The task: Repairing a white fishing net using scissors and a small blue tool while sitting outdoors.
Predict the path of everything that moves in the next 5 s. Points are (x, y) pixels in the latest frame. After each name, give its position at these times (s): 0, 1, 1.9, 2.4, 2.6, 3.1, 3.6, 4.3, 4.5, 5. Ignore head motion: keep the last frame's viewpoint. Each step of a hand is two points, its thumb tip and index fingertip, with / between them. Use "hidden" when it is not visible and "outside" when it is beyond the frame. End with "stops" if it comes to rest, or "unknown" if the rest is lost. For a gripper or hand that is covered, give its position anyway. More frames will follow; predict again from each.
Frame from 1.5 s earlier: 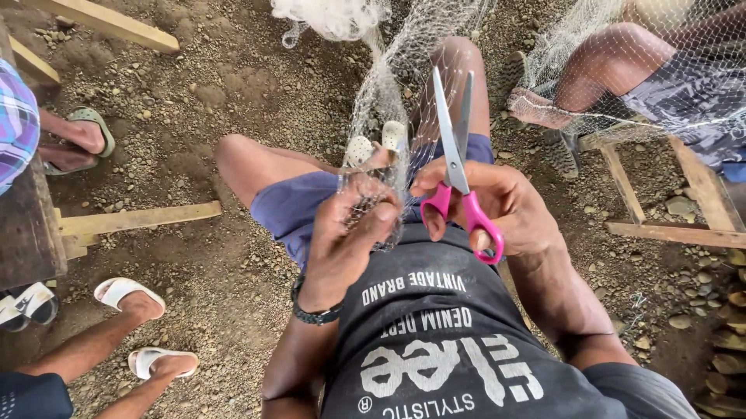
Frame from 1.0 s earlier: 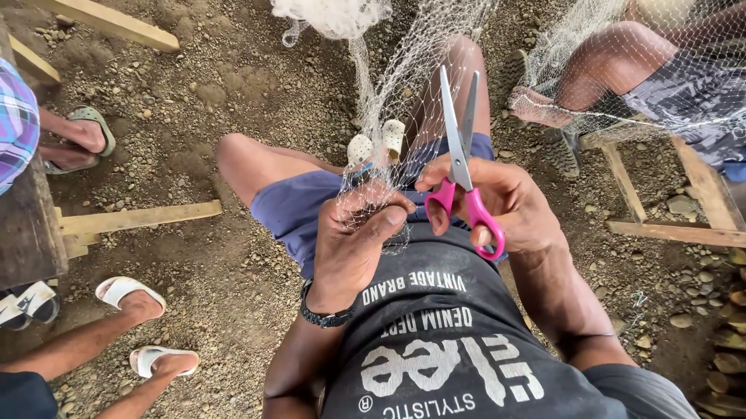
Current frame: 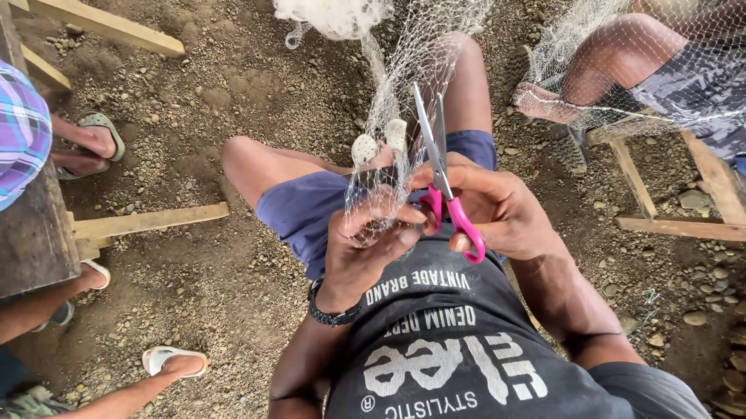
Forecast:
pink-handled scissors: (442, 185) (441, 210) (431, 211) (431, 209) (431, 208) (430, 208) (427, 208) (426, 207) (429, 208) (433, 218)
left hand: (419, 230)/(419, 217) (397, 222)/(411, 214) (408, 227)/(418, 217) (408, 224)/(417, 213) (408, 224)/(416, 213) (406, 223)/(415, 214) (403, 219)/(411, 212) stops
right hand: (450, 252)/(422, 182) (442, 207)/(444, 182) (436, 197)/(433, 185) (438, 192)/(432, 183) (438, 190)/(432, 184) (434, 191)/(427, 184) (433, 190)/(425, 183) (433, 188)/(425, 183) (435, 193)/(432, 183) (437, 206)/(435, 193)

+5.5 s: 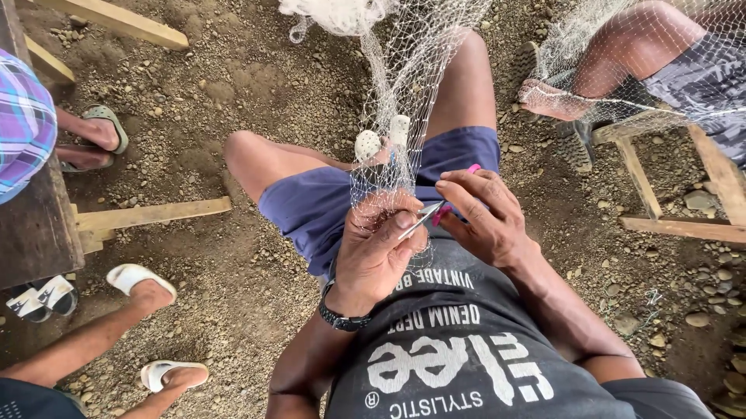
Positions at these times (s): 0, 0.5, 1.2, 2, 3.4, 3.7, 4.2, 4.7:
pink-handled scissors: (432, 212) (429, 212) (427, 213) (427, 211) (435, 184) (435, 186) (430, 224) (426, 219)
left hand: (412, 217)/(418, 204) (410, 215)/(422, 205) (408, 213)/(421, 208) (409, 214)/(420, 205) (398, 217)/(399, 204) (407, 224)/(404, 213) (404, 220)/(402, 209) (410, 220)/(409, 211)
right hand: (439, 200)/(434, 186) (436, 201)/(427, 189) (430, 203)/(424, 191) (436, 204)/(431, 193) (446, 253)/(421, 190) (444, 256)/(421, 193) (427, 233)/(434, 195) (437, 216)/(427, 198)

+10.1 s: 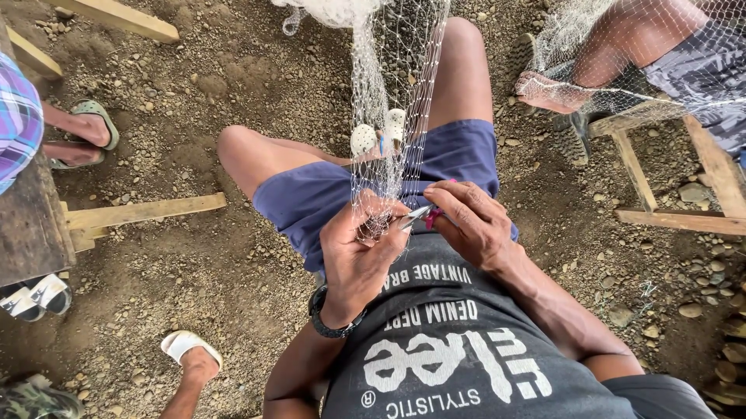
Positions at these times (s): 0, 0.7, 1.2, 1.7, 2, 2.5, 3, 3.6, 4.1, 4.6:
pink-handled scissors: (425, 213) (429, 219) (426, 220) (425, 219) (425, 219) (424, 220) (424, 220) (428, 192) (442, 158) (443, 202)
right hand: (430, 208)/(426, 196) (418, 225)/(426, 194) (418, 230)/(423, 199) (423, 221)/(423, 199) (425, 220)/(422, 198) (424, 222)/(422, 201) (425, 220)/(422, 203) (436, 251)/(413, 192) (453, 226)/(423, 161) (430, 226)/(437, 171)

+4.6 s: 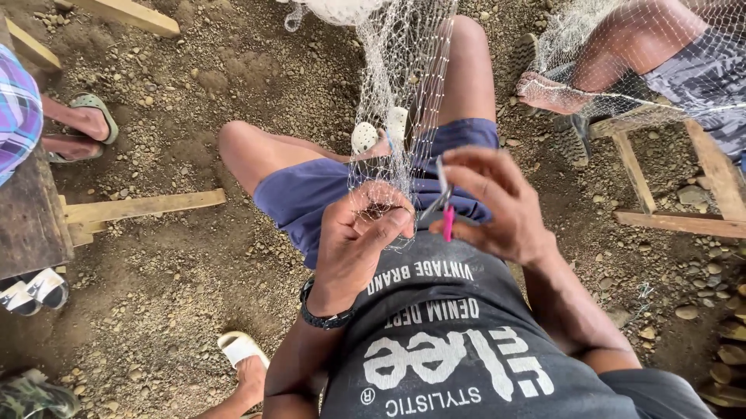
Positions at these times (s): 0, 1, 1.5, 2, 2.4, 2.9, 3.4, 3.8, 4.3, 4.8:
pink-handled scissors: (446, 200) (435, 214) (433, 216) (432, 215) (444, 218) (431, 213) (431, 213) (431, 214) (431, 213) (465, 212)
white fishing net: (400, 95) (409, 94) (415, 96) (415, 96) (409, 96) (413, 96) (413, 98) (413, 98) (411, 98) (406, 97)
left hand: (407, 212)/(410, 211) (423, 222)/(423, 215) (423, 220)/(424, 213) (419, 221)/(421, 213) (416, 216)/(418, 211) (422, 216)/(423, 212) (423, 219)/(423, 214) (423, 217)/(424, 215) (422, 218)/(423, 213) (416, 213)/(418, 205)
right hand: (433, 224)/(441, 169) (447, 203)/(440, 191) (441, 206)/(437, 196) (438, 206)/(434, 197) (427, 216)/(444, 187) (432, 207)/(434, 193) (434, 205)/(432, 195) (434, 206)/(432, 196) (435, 207)/(433, 199) (458, 256)/(444, 217)

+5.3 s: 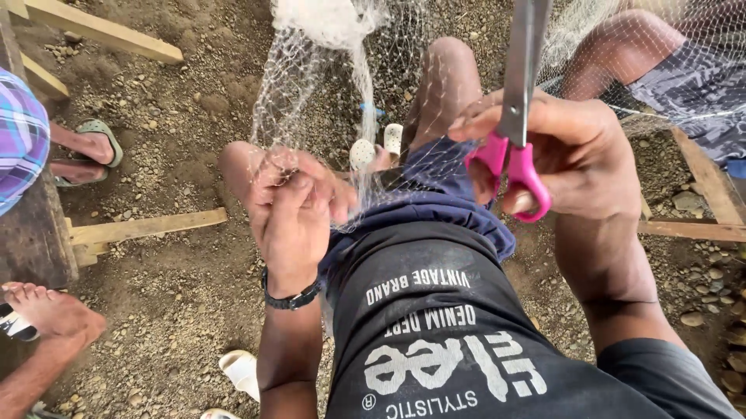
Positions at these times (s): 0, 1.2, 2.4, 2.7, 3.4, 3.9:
pink-handled scissors: (513, 126) (475, 168) (446, 205) (435, 215) (426, 214) (427, 210)
white fishing net: (356, 99) (377, 97) stops
left hand: (311, 181)/(317, 177) (401, 198)/(401, 191) (410, 205)/(413, 197) (407, 206)/(411, 196) (415, 211)/(418, 205) (402, 212)/(403, 208)
right hand: (508, 214)/(471, 136) (450, 219)/(443, 169) (433, 241)/(429, 192) (428, 223)/(441, 184) (431, 203)/(430, 186) (436, 206)/(435, 188)

